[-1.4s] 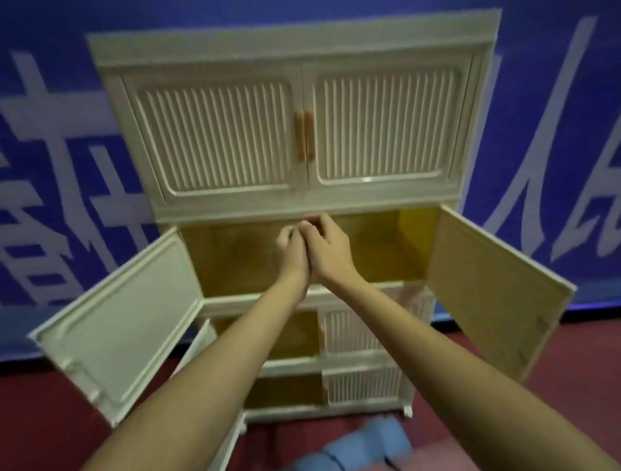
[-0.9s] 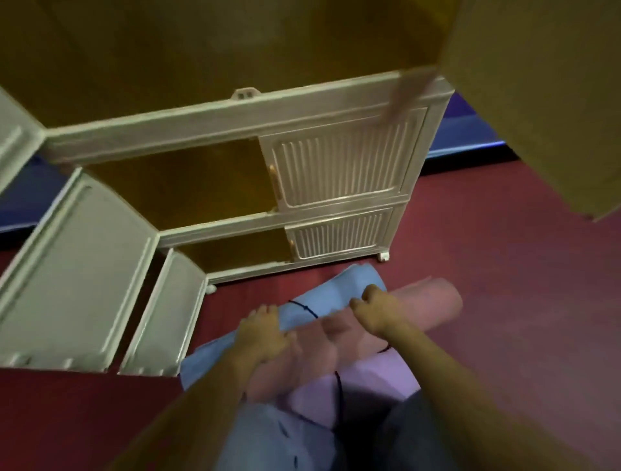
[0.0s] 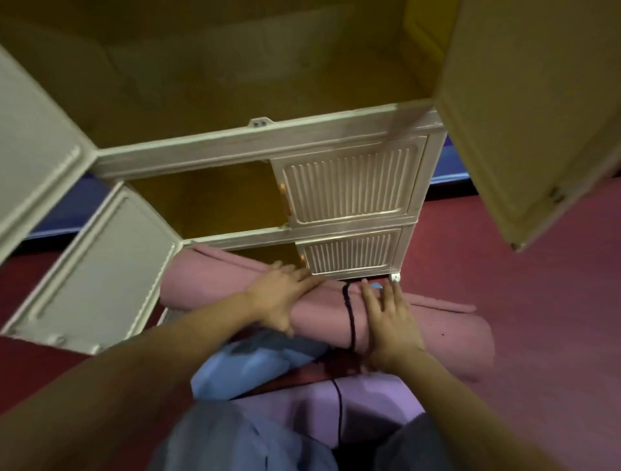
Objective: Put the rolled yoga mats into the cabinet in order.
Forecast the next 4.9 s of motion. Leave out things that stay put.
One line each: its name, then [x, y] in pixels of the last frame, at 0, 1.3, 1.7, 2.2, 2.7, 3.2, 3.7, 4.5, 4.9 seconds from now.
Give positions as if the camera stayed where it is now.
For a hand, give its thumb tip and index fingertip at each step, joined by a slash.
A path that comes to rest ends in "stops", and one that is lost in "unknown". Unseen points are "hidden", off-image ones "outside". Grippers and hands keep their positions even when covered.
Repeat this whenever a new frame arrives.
pink rolled yoga mat: [330, 311] [270, 258] [365, 215] [219, 53] [222, 58] [244, 83] [222, 71] stops
cream ribbed cabinet door: [34, 155] [34, 155] [34, 155] [34, 155] [34, 155] [34, 155] [34, 155] [70, 140] [81, 118]
cream ribbed cabinet door: [529, 117] [529, 117] [529, 117] [529, 117] [529, 117] [529, 117] [529, 117] [461, 118] [414, 55]
left hand: [294, 337]/[318, 277] [203, 223]/[273, 144] [278, 197]/[352, 112] [184, 120]/[226, 9] [198, 111]/[199, 50] [225, 119]/[212, 115] [55, 47]/outside outside [92, 111]/[58, 126]
right hand: [356, 363]/[369, 280] [274, 349]/[332, 208] [378, 314]/[435, 173] [274, 145]/[296, 21] [280, 94]/[267, 10] [312, 102]/[299, 56] [262, 65]/[256, 10] outside [320, 83]/[358, 87]

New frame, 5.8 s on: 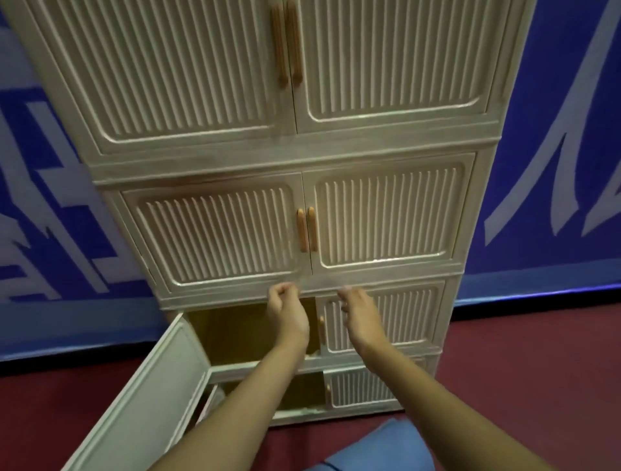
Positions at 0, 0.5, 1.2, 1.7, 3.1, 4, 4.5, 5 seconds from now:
purple rolled yoga mat: hidden outside outside outside [352, 436] [324, 341] [321, 317] [321, 317]
cream ribbed cabinet door: [388, 319] [388, 319] [436, 366] [457, 312] stops
left hand: [292, 288]/[295, 285] [336, 326]/[319, 314] [412, 467]/[416, 448] outside [388, 409]/[341, 384] [333, 377]/[300, 324] [303, 346]/[284, 335] [299, 346]/[296, 300]
right hand: [342, 292]/[331, 298] [404, 445]/[408, 459] outside outside/[408, 449] [413, 417]/[413, 400] [357, 353]/[340, 315] [358, 329]/[359, 321] [360, 327]/[355, 316]

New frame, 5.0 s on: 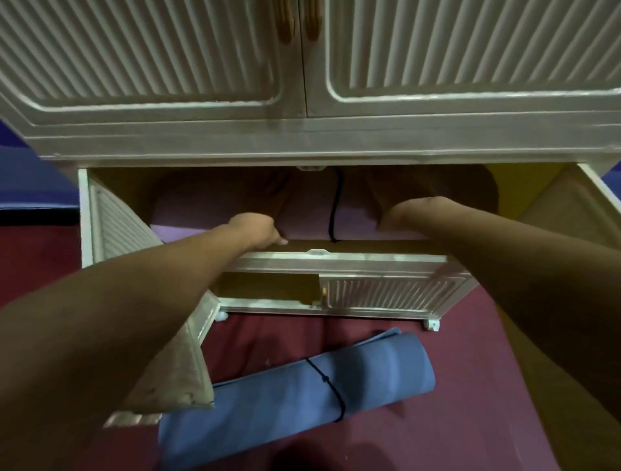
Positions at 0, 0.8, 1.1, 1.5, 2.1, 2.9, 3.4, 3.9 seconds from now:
purple rolled yoga mat: [325, 206] [315, 220] [315, 220] [315, 220] hidden hidden hidden hidden
blue rolled yoga mat: [301, 396] [301, 396] [301, 396] [301, 396] [301, 396] [312, 437] outside outside
cream ribbed cabinet door: [126, 248] [102, 299] [129, 304] [191, 255] [212, 209] stops
cream ribbed cabinet door: [572, 218] [585, 357] [565, 343] [444, 256] [425, 221] stops
cream ribbed cabinet door: [383, 293] [383, 293] [383, 293] [383, 293] [383, 293] [387, 295] [393, 312] [472, 377]
left hand: [289, 241]/[291, 177] [98, 341]/[36, 277] [36, 351]/[3, 316] [186, 252]/[213, 263] [302, 291]/[303, 277] [342, 306]/[328, 295] [347, 350]/[337, 342] [364, 449]/[356, 419]
right hand: [383, 228]/[377, 211] [555, 310]/[612, 224] outside [396, 248]/[399, 237] [393, 289]/[388, 290] [355, 465]/[330, 401] outside/[355, 437] outside

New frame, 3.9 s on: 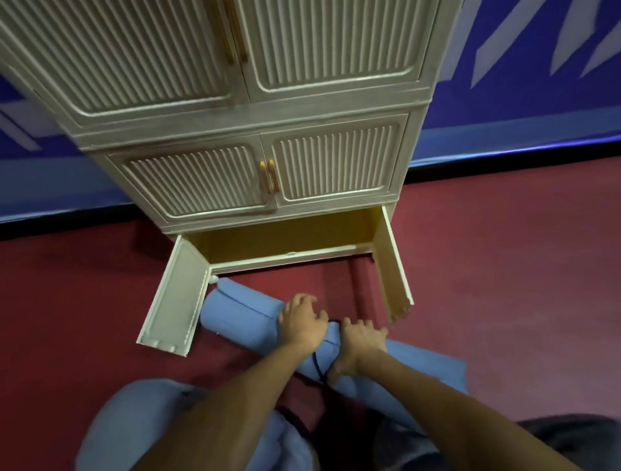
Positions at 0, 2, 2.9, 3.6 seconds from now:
blue rolled yoga mat: [325, 348] [296, 239] [286, 234] hidden
cream ribbed cabinet door: [177, 294] [177, 294] [208, 287] [234, 241]
cream ribbed cabinet door: [392, 264] [392, 264] [369, 261] [330, 228]
left hand: [321, 309]/[316, 299] [293, 248]/[280, 247] [206, 304]/[191, 302] [266, 230]/[275, 245]
right hand: [330, 384]/[347, 334] [350, 243]/[350, 232] [364, 275]/[372, 277] [348, 231]/[336, 242]

